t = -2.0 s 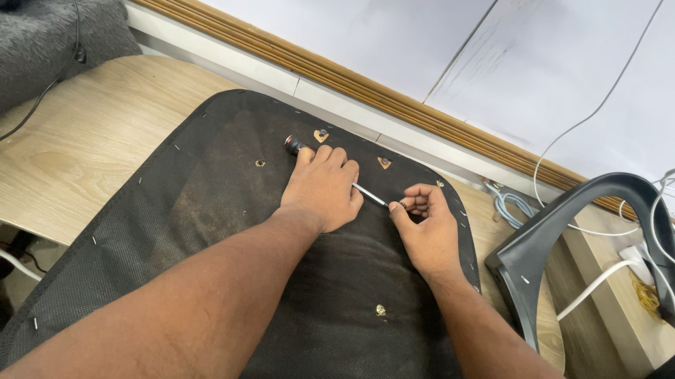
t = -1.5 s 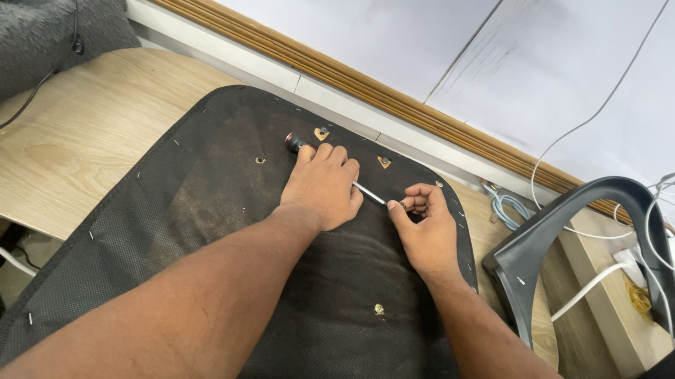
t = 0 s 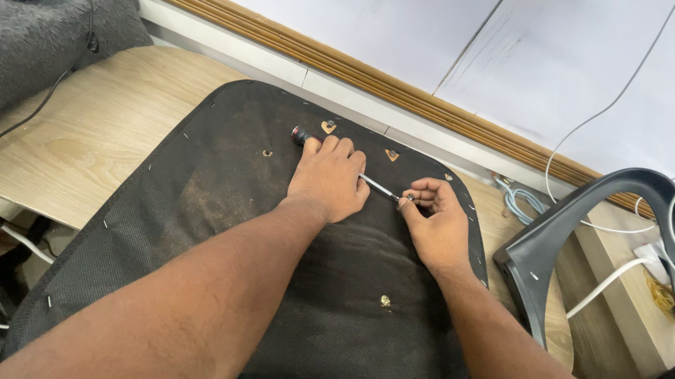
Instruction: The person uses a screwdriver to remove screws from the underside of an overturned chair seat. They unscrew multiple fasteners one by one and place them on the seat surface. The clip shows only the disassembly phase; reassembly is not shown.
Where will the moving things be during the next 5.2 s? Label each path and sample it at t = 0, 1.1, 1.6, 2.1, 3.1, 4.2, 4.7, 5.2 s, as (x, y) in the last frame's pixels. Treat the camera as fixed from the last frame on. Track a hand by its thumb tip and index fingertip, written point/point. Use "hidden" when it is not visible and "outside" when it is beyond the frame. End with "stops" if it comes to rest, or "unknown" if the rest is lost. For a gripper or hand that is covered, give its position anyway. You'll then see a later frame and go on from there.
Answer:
left hand: (362, 181)/(353, 171) (361, 180)/(354, 170) (361, 181)/(354, 170) (361, 180)/(353, 171) (360, 180)/(354, 170) (362, 179)/(354, 170) (362, 179)/(356, 170) (368, 175)/(368, 169)

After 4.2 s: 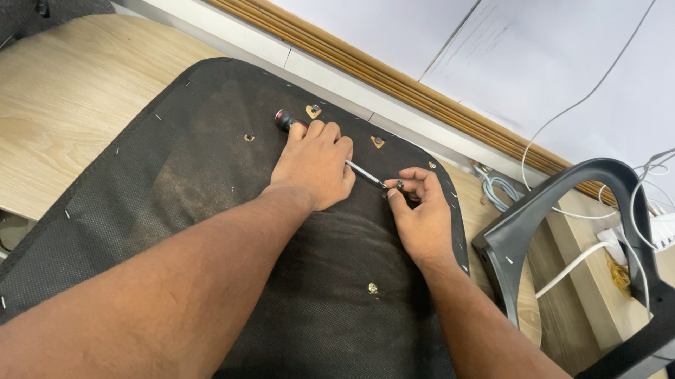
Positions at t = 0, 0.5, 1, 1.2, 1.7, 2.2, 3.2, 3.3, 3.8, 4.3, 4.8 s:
left hand: (348, 167)/(340, 158) (348, 167)/(342, 158) (354, 163)/(354, 157) (354, 163)/(360, 158) (352, 163)/(359, 155) (349, 165)/(352, 159) (359, 173)/(352, 165) (359, 174)/(353, 164) (361, 181)/(355, 170) (354, 173)/(360, 165) (336, 137)/(304, 119)
right hand: (390, 190)/(403, 174) (397, 185)/(410, 174) (392, 185)/(392, 179) (392, 183)/(390, 176) (395, 187)/(399, 171) (405, 188)/(392, 186) (382, 190)/(384, 183) (383, 191)/(385, 184) (379, 191)/(384, 183) (379, 189)/(387, 192) (375, 185)/(381, 185)

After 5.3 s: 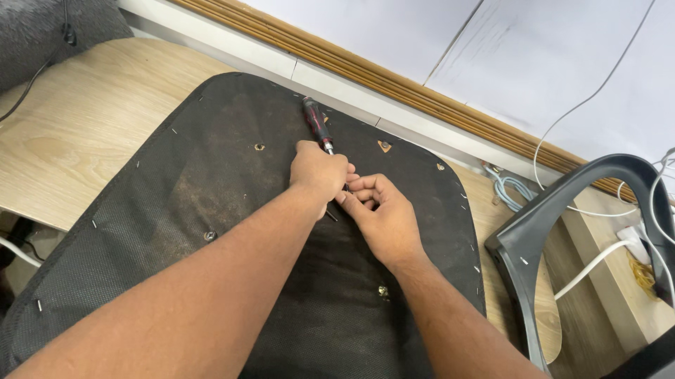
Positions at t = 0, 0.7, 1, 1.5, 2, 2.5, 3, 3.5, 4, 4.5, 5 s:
red and black screwdriver: (327, 144) (394, 124) (428, 138) (446, 119) (442, 111) (433, 108) (433, 105) (431, 102) (433, 99) (428, 102) (417, 100)
left hand: (339, 160)/(324, 156) (383, 150)/(387, 139) (403, 159)/(410, 140) (385, 173)/(383, 146) (390, 170)/(381, 145) (390, 169)/(382, 142) (389, 169)/(382, 140) (388, 167)/(386, 139) (387, 167)/(383, 145) stops
right hand: (340, 198)/(349, 191) (365, 189)/(367, 172) (393, 173)/(389, 167) (410, 135)/(415, 130) (410, 133)/(412, 123) (408, 130)/(407, 118) (408, 128)/(405, 117) (400, 131)/(404, 121) (400, 128)/(405, 124) (398, 126)/(400, 122) (393, 132)/(396, 130)

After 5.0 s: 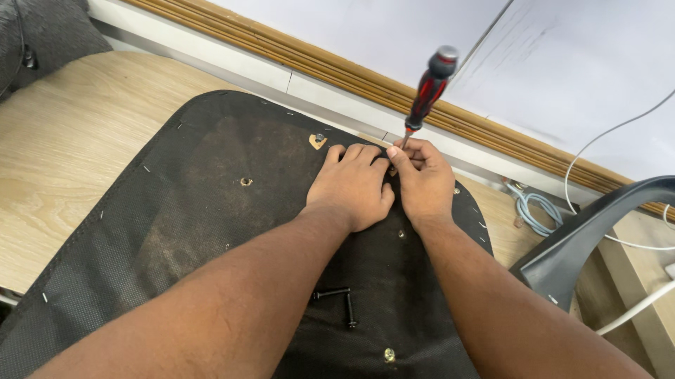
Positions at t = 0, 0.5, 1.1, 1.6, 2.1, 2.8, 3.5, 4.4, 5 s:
red and black screwdriver: (416, 119) (425, 125) (429, 117) (425, 117) (419, 118) (423, 121) (441, 129) (466, 201) (456, 209)
left hand: (387, 188)/(381, 166) (388, 189)/(381, 166) (387, 190)/(381, 164) (382, 187)/(377, 166) (384, 187)/(381, 167) (382, 187)/(379, 164) (382, 187)/(384, 153) (381, 190)/(394, 169) (388, 183)/(395, 163)
right hand: (392, 152)/(396, 149) (396, 155)/(404, 144) (400, 148)/(399, 137) (390, 152)/(399, 140) (397, 148)/(399, 145) (396, 150)/(404, 137) (404, 150)/(404, 138) (438, 159)/(421, 156) (427, 186)/(412, 184)

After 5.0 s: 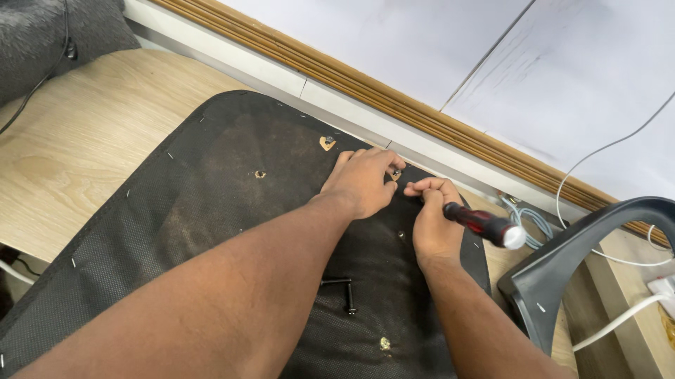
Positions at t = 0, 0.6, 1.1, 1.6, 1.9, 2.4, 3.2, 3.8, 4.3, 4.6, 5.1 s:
red and black screwdriver: (458, 213) (384, 204) (381, 219) stops
left hand: (392, 186)/(399, 166) (370, 192)/(385, 166) (371, 196)/(379, 180) stops
right hand: (430, 190)/(415, 188) (407, 194)/(393, 180) (388, 167)/(392, 166) (389, 176)/(393, 162) (390, 181)/(395, 161) (396, 187)/(401, 168) (392, 184)/(394, 163) (389, 183)/(405, 165) (389, 184)/(391, 161) (387, 172)/(395, 169) (391, 170)/(386, 165)

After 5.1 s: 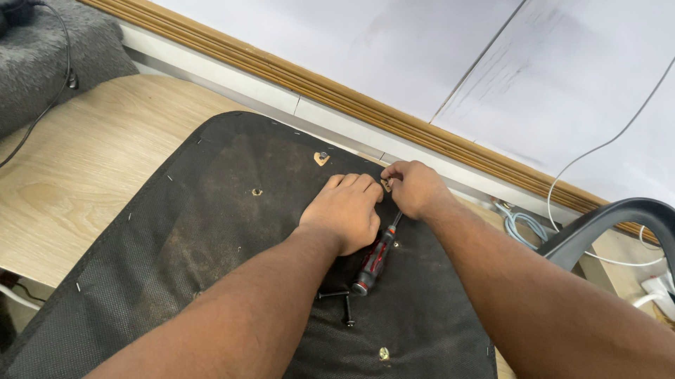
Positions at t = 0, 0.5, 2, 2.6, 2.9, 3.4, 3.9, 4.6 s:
red and black screwdriver: (389, 234) (389, 234) (389, 234) (389, 234) (389, 234) (391, 273) (389, 268) (388, 243)
left hand: (373, 213)/(376, 196) (373, 213)/(375, 198) (376, 213)/(377, 196) (374, 212)/(377, 193) (381, 215)/(376, 200) (366, 266)/(372, 244) (357, 280)/(357, 253) (357, 232)/(355, 198)
right hand: (392, 182)/(387, 177) (384, 179)/(393, 171) (385, 180)/(399, 174) (384, 182)/(393, 178) (387, 193)/(391, 191) (402, 211)/(408, 211) (409, 215)/(412, 216) (408, 207)/(411, 206)

